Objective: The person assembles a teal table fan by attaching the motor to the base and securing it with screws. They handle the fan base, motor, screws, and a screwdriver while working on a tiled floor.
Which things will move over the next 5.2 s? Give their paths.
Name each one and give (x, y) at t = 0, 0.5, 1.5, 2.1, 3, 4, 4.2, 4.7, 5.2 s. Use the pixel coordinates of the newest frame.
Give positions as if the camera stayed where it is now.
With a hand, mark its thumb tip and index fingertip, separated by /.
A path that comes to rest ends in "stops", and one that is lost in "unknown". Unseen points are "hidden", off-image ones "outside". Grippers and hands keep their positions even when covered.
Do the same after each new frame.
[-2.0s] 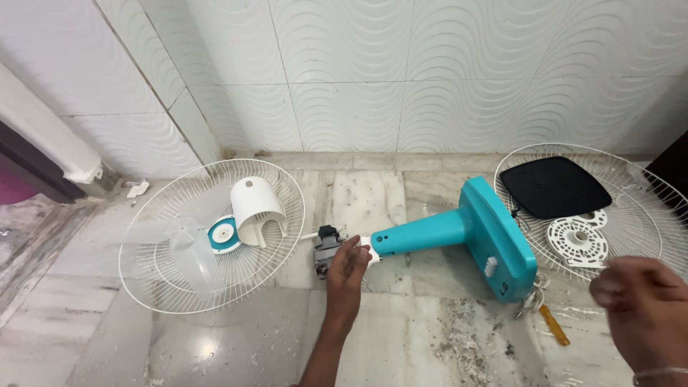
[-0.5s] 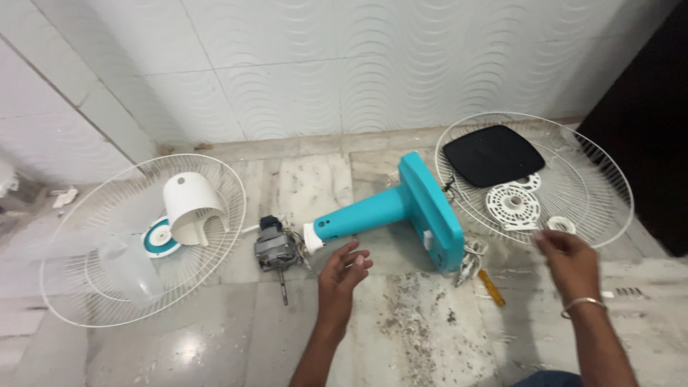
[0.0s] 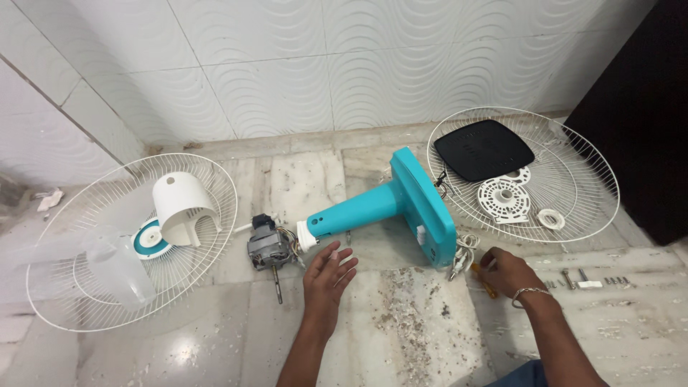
yellow-handled screwdriver: (484, 281) (506, 280) hidden (507, 283) stops
left hand: (334, 255)/(338, 244) (322, 250)/(332, 242) (324, 249)/(332, 235) (334, 250)/(333, 234) (311, 253)/(278, 225) (320, 248)/(284, 215) (317, 246)/(303, 218) (319, 245)/(325, 221) (390, 239)/(380, 215)
right hand: (479, 275)/(485, 266) (505, 281)/(514, 275) (472, 276)/(467, 233) (491, 230)/(494, 215) (425, 253)/(451, 216) (476, 236)/(488, 216) (486, 235)/(486, 227) (562, 226)/(565, 224) (598, 265)/(603, 261)

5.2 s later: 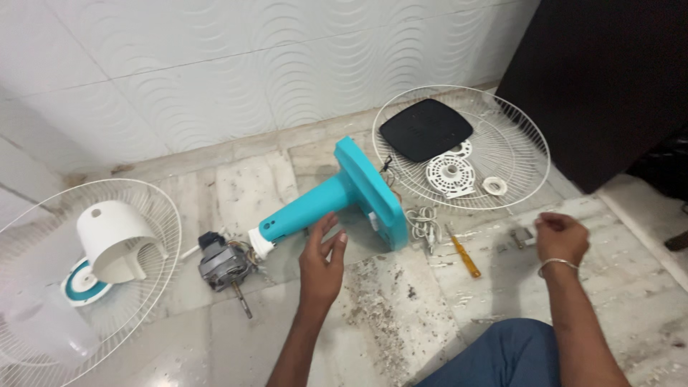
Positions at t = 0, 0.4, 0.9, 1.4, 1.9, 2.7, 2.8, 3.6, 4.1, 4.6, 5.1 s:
long metal bolt: (516, 239) (516, 239) (518, 222) (440, 173) (309, 224) (294, 262) (296, 263) (291, 260) (291, 259) (290, 262) (297, 259)
left hand: (343, 235)/(330, 213) (332, 240)/(322, 218) (320, 238)/(310, 218) (234, 272)/(223, 245) (244, 264)/(223, 239) (288, 271)/(285, 260) (287, 272)/(285, 260) (282, 267)/(276, 254) (282, 270)/(277, 261) (282, 271)/(276, 262) (287, 280)/(266, 248)
right hand: (537, 222)/(541, 217) (516, 234)/(522, 233) (520, 226)/(525, 223) (443, 179)/(447, 174) (321, 230)/(318, 223) (317, 254)/(312, 246) stops

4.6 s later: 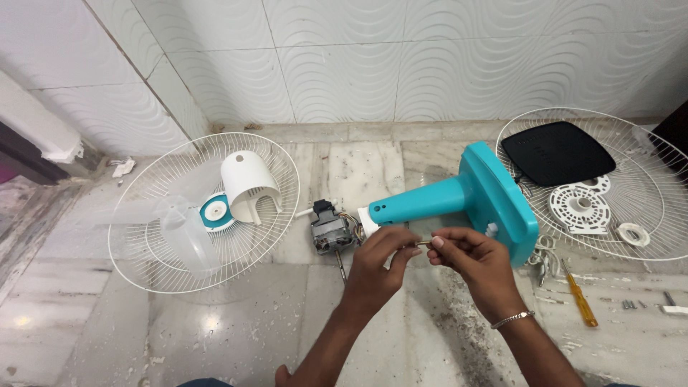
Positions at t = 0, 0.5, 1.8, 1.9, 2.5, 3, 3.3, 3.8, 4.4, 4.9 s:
long metal bolt: (424, 243) (423, 242) (423, 243) (425, 243) (449, 233) (450, 239) (451, 239) (455, 238) (449, 244) (439, 250)
small metal nut: (416, 244) (416, 242) (405, 238) (400, 235) (395, 263) (391, 282) (389, 291) stops
left hand: (418, 248)/(415, 238) (422, 258)/(410, 222) (405, 243)/(401, 234) (399, 242)/(396, 231) (396, 278)/(389, 273) (390, 295)/(387, 287) (394, 279)/(388, 269) (388, 235)/(350, 188) (389, 240)/(371, 202) (391, 239)/(367, 198)
right hand: (443, 242)/(436, 235) (443, 243)/(436, 235) (443, 244)/(438, 234) (446, 244)/(440, 234) (469, 234)/(465, 224) (468, 238)/(464, 230) (470, 238)/(466, 230) (473, 237)/(469, 228) (465, 242)/(460, 236) (454, 247)/(450, 240)

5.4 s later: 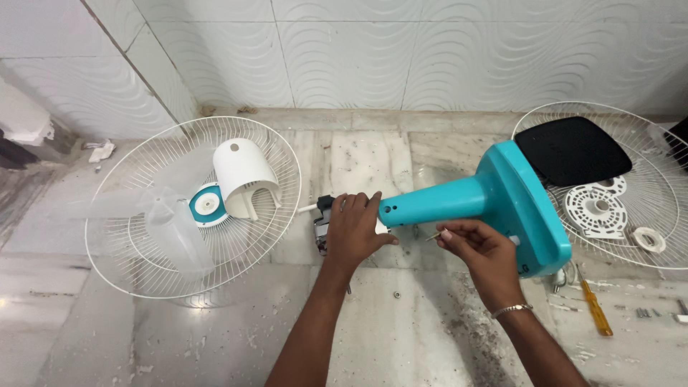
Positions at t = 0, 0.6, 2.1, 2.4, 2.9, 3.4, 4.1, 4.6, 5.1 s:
teal fan base with stand: (495, 203) (489, 202) (485, 202) (486, 202) (485, 200) (486, 199) (485, 199) (484, 197) (484, 192)
long metal bolt: (433, 236) (397, 206) hidden hidden (383, 209) (383, 209) hidden hidden hidden
left hand: (397, 246)/(377, 195) (393, 239)/(377, 194) (389, 241)/(374, 195) (390, 242)/(374, 194) (390, 242)/(375, 197) (386, 235)/(375, 199) (388, 245)/(374, 205) stops
right hand: (449, 235)/(446, 226) (402, 210)/(404, 200) (387, 214)/(385, 209) (391, 216)/(383, 206) (392, 220)/(384, 209) (389, 228)/(384, 210) (393, 223)/(383, 212) (399, 225)/(383, 205) (411, 248)/(408, 220)

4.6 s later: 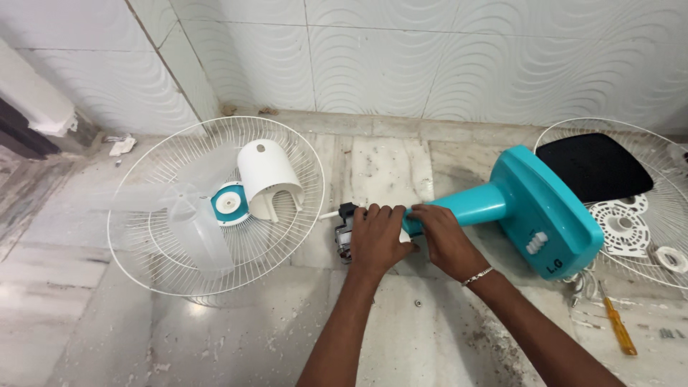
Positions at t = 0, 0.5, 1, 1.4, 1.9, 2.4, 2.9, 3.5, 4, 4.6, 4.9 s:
teal fan base with stand: (517, 209) (515, 203) (513, 181) (510, 179) (507, 179) stops
grey fan motor: (344, 234) (345, 235) (346, 236) (348, 242) (352, 248) (353, 251) (351, 245) stops
small metal nut: (417, 303) (417, 303) (417, 303) (417, 303) (417, 303) (417, 303) (417, 303) (417, 303) (426, 274) (436, 243) (421, 250)
left hand: (414, 250)/(402, 213) (414, 249)/(402, 215) (420, 246)/(399, 234) (422, 243)/(411, 226) (416, 254)/(411, 232) stops
right hand: (426, 232)/(411, 212) (439, 256)/(437, 228) (476, 281)/(474, 257) (476, 279)/(474, 257) (476, 279)/(473, 258) (476, 282)/(474, 260) (466, 288)/(465, 266) (431, 319)/(424, 302) (437, 306)/(435, 299) (446, 249)/(445, 238) (428, 257)/(428, 250)

